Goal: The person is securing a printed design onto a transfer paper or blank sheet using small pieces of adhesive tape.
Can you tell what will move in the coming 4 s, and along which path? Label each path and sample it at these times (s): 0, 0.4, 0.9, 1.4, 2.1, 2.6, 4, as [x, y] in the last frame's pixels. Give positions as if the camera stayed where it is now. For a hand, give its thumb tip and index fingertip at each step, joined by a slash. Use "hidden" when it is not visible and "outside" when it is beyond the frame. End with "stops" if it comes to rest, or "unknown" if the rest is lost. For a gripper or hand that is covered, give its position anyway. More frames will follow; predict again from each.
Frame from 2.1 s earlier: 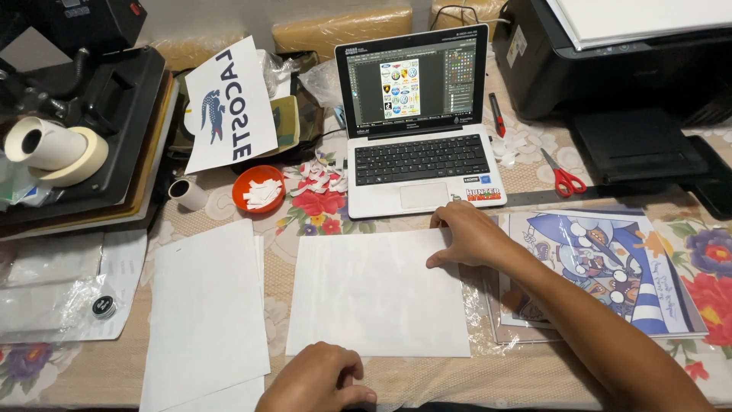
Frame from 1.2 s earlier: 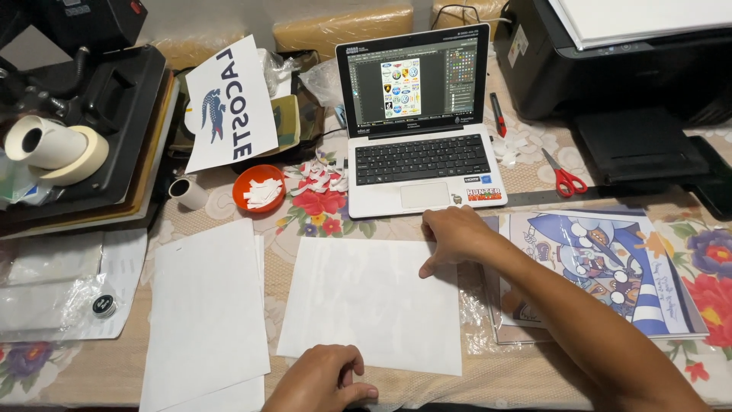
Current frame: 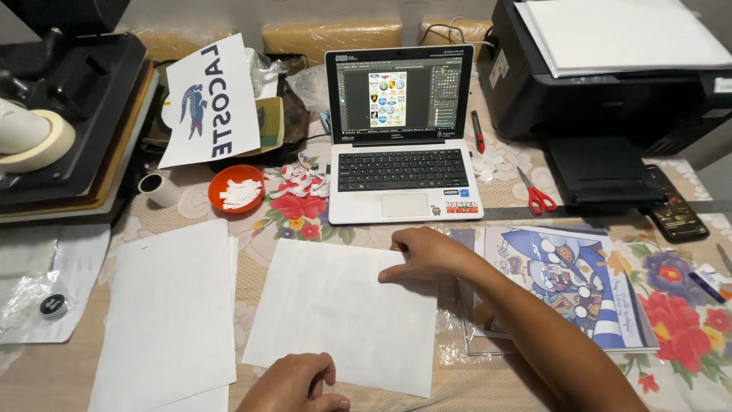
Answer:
white paper sheet with faint print showing through: [342, 315] [341, 308] [309, 218] [316, 211] [329, 230] [326, 255] [315, 224]
left hand: [349, 405]/[327, 391] [319, 395]/[331, 391] [350, 378]/[343, 315] [367, 351]/[356, 310] [300, 299]/[303, 275] unknown
right hand: [380, 279]/[404, 259] [382, 272]/[383, 262] [413, 225]/[417, 217] [385, 267]/[386, 237] [405, 259]/[415, 264] [405, 257]/[417, 276] [388, 275]/[386, 262]

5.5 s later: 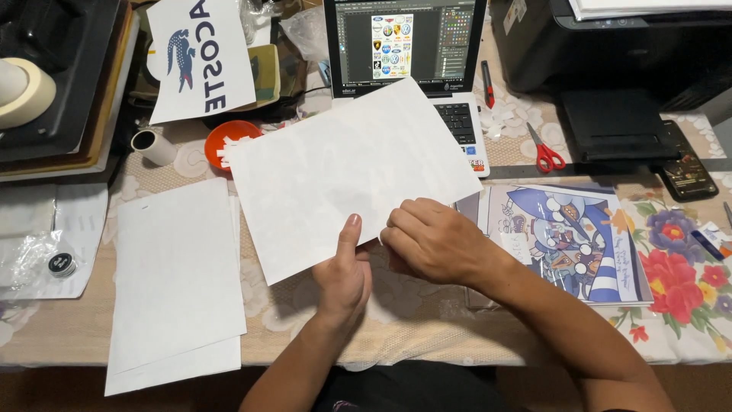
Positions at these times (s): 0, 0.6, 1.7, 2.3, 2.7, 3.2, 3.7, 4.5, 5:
white paper sheet with faint print showing through: [352, 177] [337, 174] [383, 171] [340, 169] [353, 247] [361, 263] stops
small piece of adhesive tape: hidden [370, 232] hidden hidden [467, 137] [452, 163] [417, 177] [414, 202] [413, 201]
left hand: [358, 247]/[353, 241] [347, 225]/[342, 213] [365, 233]/[357, 226] [332, 245]/[334, 247] [341, 280]/[343, 289] [356, 312]/[371, 324] [332, 287]/[332, 274] [297, 145]/[297, 141] [293, 137]/[293, 136]
right hand: [380, 246]/[395, 239] [376, 250]/[390, 239] [386, 223]/[391, 223] [426, 186]/[427, 175] [473, 139]/[477, 133] [459, 159]/[457, 154] [427, 181]/[424, 166] [420, 201]/[419, 183] [419, 199]/[414, 182]

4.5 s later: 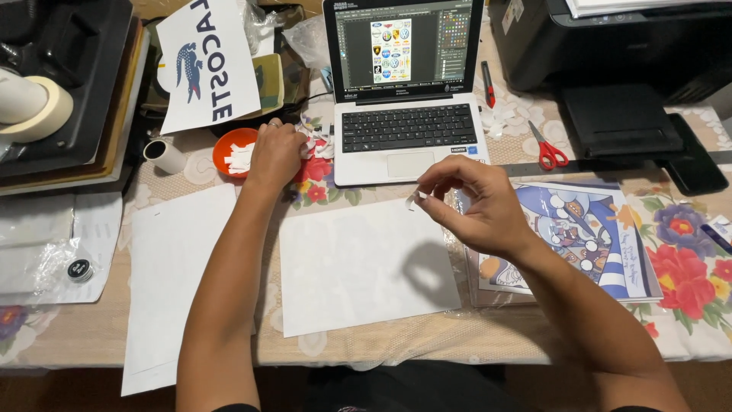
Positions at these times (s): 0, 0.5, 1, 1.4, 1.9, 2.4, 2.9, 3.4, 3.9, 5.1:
small piece of adhesive tape: [413, 201] [413, 200] [411, 201] [413, 209] [412, 213] [414, 211] [420, 217] [413, 213] [406, 215] [411, 222]
small white backing paper strip: hidden hidden [381, 178] [409, 204] [410, 211] [414, 205] [422, 209] [413, 207] [408, 209] [408, 220]
left hand: [302, 150]/[302, 146] [298, 142]/[298, 141] [361, 181]/[366, 177] [391, 212]/[399, 204] [396, 222]/[404, 213] [399, 222]/[406, 214] [409, 230]/[412, 221] [398, 226]/[404, 221] [390, 223]/[397, 221] [393, 225]/[398, 225]
right hand: [420, 200]/[418, 182] [419, 199]/[413, 182] [414, 202]/[417, 189] [409, 218]/[422, 206] [406, 219]/[424, 209] [412, 218]/[429, 214] [414, 219]/[437, 215] [411, 216]/[431, 200] [404, 216]/[434, 195] [404, 227]/[419, 220]

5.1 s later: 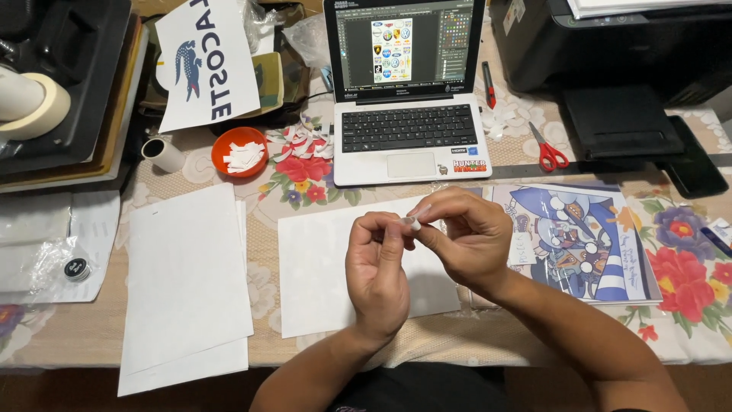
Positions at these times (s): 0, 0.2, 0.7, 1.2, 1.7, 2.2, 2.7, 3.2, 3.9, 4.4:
small piece of adhesive tape: [412, 223] [413, 222] [411, 216] [398, 217] [413, 226] [409, 227] [412, 226] [413, 233] [409, 238] [411, 241]
small white backing paper strip: [409, 221] [411, 221] [413, 215] [400, 215] [414, 225] [409, 227] [412, 226] [413, 233] [409, 238] [411, 238]
left hand: [394, 226]/[399, 226] [396, 226]/[401, 227] [397, 222]/[402, 227] [375, 226]/[384, 228] [396, 237]/[398, 236] [424, 239]/[389, 210] [405, 232]/[374, 207] [417, 238]/[382, 203] [404, 243]/[382, 206] [408, 248]/[394, 210]
right hand: [405, 228]/[420, 221] [407, 226]/[423, 220] [410, 223]/[450, 213] [452, 192]/[492, 193] [407, 230]/[440, 187] [417, 224]/[434, 194] [423, 220]/[430, 188] [419, 228]/[431, 196] [424, 247]/[420, 176] [414, 247]/[419, 195]

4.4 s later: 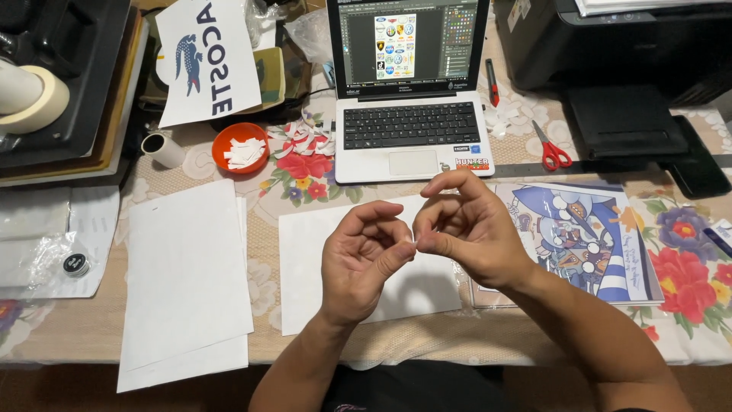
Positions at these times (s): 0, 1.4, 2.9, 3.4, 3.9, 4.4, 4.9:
white paper sheet with faint print showing through: [368, 262] [368, 262] [368, 262] [369, 262] [369, 268] [362, 278] [364, 279]
small piece of adhesive tape: [413, 238] [233, 149] hidden hidden hidden hidden hidden
small white backing paper strip: [413, 236] [236, 149] hidden hidden hidden hidden hidden
left hand: [411, 246]/[397, 207] [231, 147]/[226, 147] [303, 171]/[305, 171] [315, 182]/[318, 173] [347, 319]/[349, 305] [293, 295]/[274, 278] [311, 266]/[275, 260]
right hand: [416, 244]/[422, 192] [412, 255]/[402, 201] [426, 239]/[425, 191] [426, 241]/[426, 190] [425, 243]/[433, 208] [423, 254]/[429, 223] [430, 260]/[431, 217]

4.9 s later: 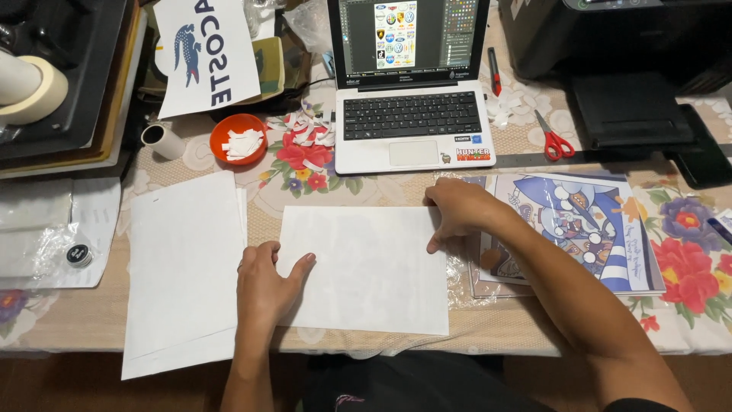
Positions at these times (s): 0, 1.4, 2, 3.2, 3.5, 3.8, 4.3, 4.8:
white paper sheet with faint print showing through: [363, 269] [328, 184] [323, 184] [323, 175] [313, 175] [314, 172] [308, 165] [339, 172]
small piece of adhesive tape: hidden hidden hidden [393, 232] [396, 232] [393, 227] [395, 228] [406, 213]
left hand: [310, 257]/[275, 251] [373, 238]/[366, 218] [395, 238]/[377, 221] [379, 233]/[358, 209] [362, 223]/[343, 193] [352, 222]/[328, 184] [351, 227]/[325, 182] [373, 239]/[349, 190]
right hand: [430, 250]/[431, 207] [414, 213]/[411, 197] [409, 243]/[399, 253] [408, 236]/[408, 241] [410, 234]/[413, 240] [408, 230]/[401, 224] [400, 225]/[398, 227] [395, 229]/[391, 231]

